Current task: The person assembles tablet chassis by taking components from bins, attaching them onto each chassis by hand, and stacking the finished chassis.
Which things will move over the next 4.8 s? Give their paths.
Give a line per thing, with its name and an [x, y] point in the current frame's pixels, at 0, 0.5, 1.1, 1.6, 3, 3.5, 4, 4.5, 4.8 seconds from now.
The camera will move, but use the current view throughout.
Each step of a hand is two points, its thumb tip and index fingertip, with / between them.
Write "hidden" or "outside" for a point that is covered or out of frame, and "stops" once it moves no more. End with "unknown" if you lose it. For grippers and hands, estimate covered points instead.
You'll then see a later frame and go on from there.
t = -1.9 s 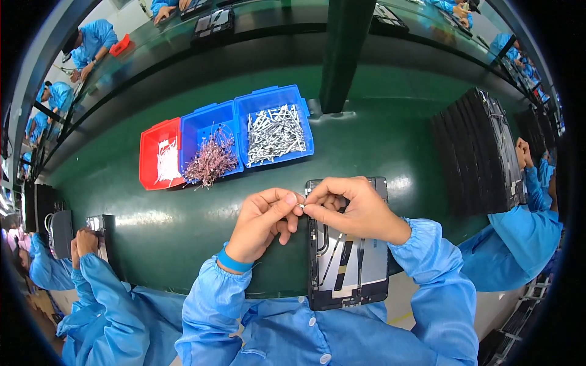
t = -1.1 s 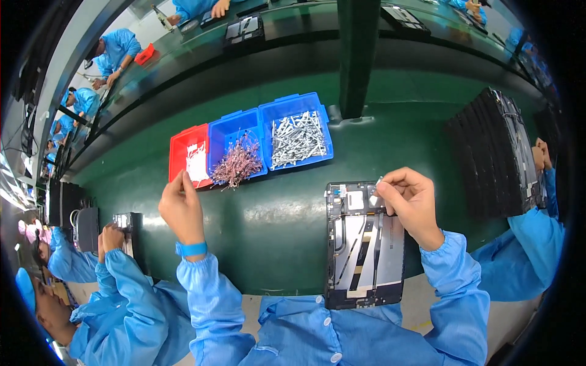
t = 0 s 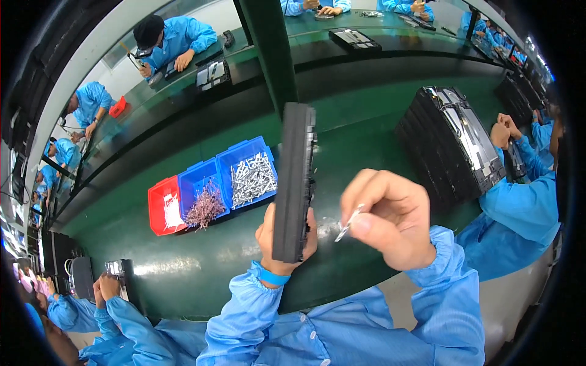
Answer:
black tablet chassis: [295, 183] [297, 185] [301, 189] [303, 191] [301, 195] [469, 140] [479, 128] [465, 130] [465, 130]
small white button strip: [349, 223] [314, 223] [316, 227] [319, 230] hidden hidden hidden hidden hidden
left hand: [307, 216]/[302, 207] [316, 220]/[309, 208] [317, 222]/[307, 209] [318, 226]/[308, 211] [293, 230]/[278, 207] [318, 240]/[311, 222] [307, 240]/[305, 233] [294, 228]/[294, 222] [237, 217]/[227, 208]
right hand: [353, 224]/[356, 219] [319, 224]/[326, 223] [319, 229]/[325, 230] [319, 229]/[334, 233] [378, 200]/[383, 163] [507, 145]/[498, 133] [507, 129]/[498, 129] [436, 188]/[433, 185] [329, 200]/[335, 206]

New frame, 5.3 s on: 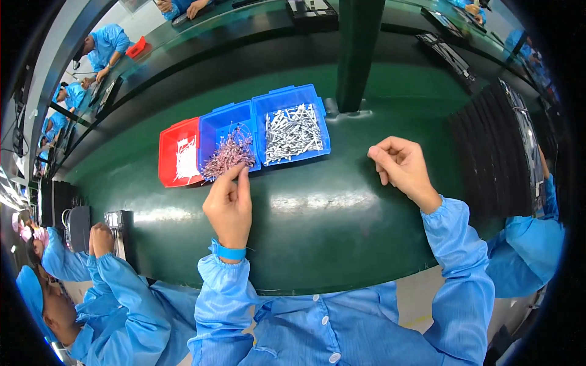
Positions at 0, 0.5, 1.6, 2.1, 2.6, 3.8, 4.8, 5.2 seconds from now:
black tablet chassis: [446, 57] [446, 57] [446, 57] [446, 57] [446, 57] [405, 161] [383, 197] [362, 226]
small pink-wired component: [244, 166] [230, 168] [242, 176] [248, 173] [250, 175] [244, 177] hidden hidden
left hand: [243, 173]/[240, 165] [228, 172]/[225, 165] [241, 185]/[237, 178] [246, 181]/[243, 174] [249, 181]/[245, 173] [240, 184]/[237, 178] [353, 263]/[353, 259] [318, 247]/[320, 242]

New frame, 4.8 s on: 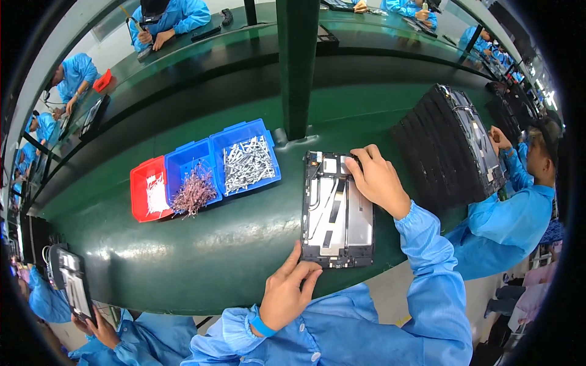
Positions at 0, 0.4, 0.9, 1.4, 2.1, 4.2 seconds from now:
black tablet chassis: [338, 210] [323, 239] stops
small pink-wired component: hidden hidden [284, 238] [288, 235] [283, 220] [285, 221]
left hand: [318, 273]/[317, 268] [282, 262]/[284, 257] [279, 241]/[278, 235] [282, 239]/[279, 230] [277, 225]/[275, 224] [279, 225]/[276, 226]
right hand: [351, 161]/[356, 155] [328, 185]/[337, 177] [293, 255]/[289, 239] [299, 239]/[300, 233] [294, 227]/[299, 225] [304, 215]/[308, 208]

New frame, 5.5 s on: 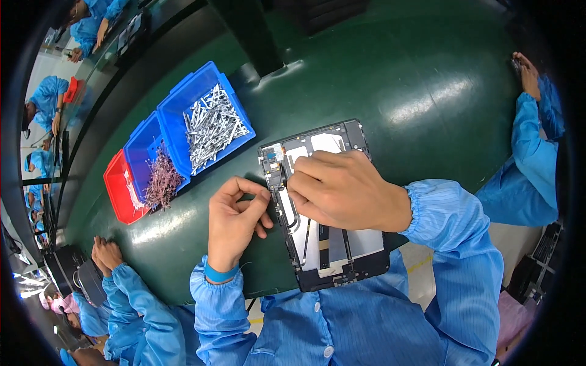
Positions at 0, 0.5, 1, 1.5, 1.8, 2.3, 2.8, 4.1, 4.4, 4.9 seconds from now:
black tablet chassis: [325, 207] [325, 207] [325, 207] [325, 207] [325, 207] [325, 207] [325, 207] [288, 128] [279, 133] [278, 133]
small white button strip: hidden hidden hidden hidden [241, 153] [270, 191] [310, 142] [344, 272] [323, 264] [318, 266]
left hand: [267, 194]/[262, 194] [274, 192]/[270, 185] [284, 186]/[275, 184] [283, 181]/[280, 183] [252, 174]/[252, 166] [260, 187]/[263, 187] [115, 204]/[117, 200] [318, 189]/[305, 166] [315, 187]/[297, 164] [318, 183]/[299, 165]
right hand: [302, 198]/[308, 189] [306, 189]/[310, 184] [255, 121]/[255, 115] [233, 122]/[230, 119] [262, 157]/[260, 153] [282, 196]/[284, 188] [314, 152]/[315, 146] [354, 269]/[363, 263] [330, 261]/[344, 256] [328, 266]/[337, 259]

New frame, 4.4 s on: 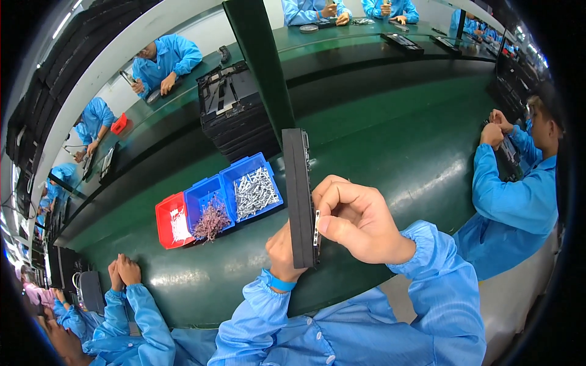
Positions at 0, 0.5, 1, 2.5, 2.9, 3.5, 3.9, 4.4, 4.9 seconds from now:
black tablet chassis: [299, 199] [299, 198] [299, 201] [309, 200] [301, 201] [320, 270] [315, 271] [315, 269] [331, 255]
left hand: [317, 231]/[308, 215] [319, 229]/[309, 216] [316, 230]/[308, 219] [319, 230]/[300, 202] [315, 239]/[308, 220] [297, 253]/[298, 242] [291, 246]/[298, 236] [290, 247]/[303, 233] [294, 250]/[294, 244]
right hand: [319, 227]/[324, 224] [318, 227]/[322, 225] [317, 229]/[321, 228] [328, 225]/[327, 202] [375, 208]/[383, 175] [342, 283]/[332, 284] [328, 292]/[317, 290] [326, 290]/[316, 290] [362, 248]/[364, 231]

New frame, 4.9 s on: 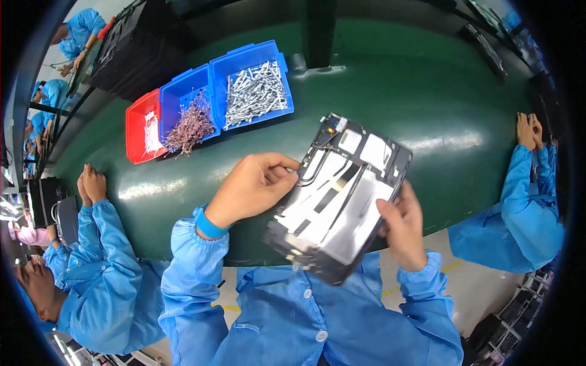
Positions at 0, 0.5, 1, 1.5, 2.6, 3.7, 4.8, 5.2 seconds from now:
black tablet chassis: [339, 197] [355, 185] [355, 182] [355, 182] [431, 145] [458, 131] [458, 110] [458, 110]
black tablet chassis: [485, 50] [485, 50] [485, 50] [485, 50] [485, 50] [485, 50] [437, 26] [427, 15]
left hand: [293, 179]/[294, 170] [306, 191]/[300, 181] [306, 188]/[298, 182] [304, 180]/[295, 180] [315, 167]/[304, 177] [310, 173]/[303, 180] [301, 169]/[294, 176] [306, 165]/[298, 172]
right hand: [380, 201]/[384, 176] [387, 170]/[400, 144] [386, 172]/[398, 145] [385, 174]/[398, 146] [450, 126]/[451, 116] [446, 165]/[481, 124] [457, 59]/[470, 65] [444, 28]/[445, 42]

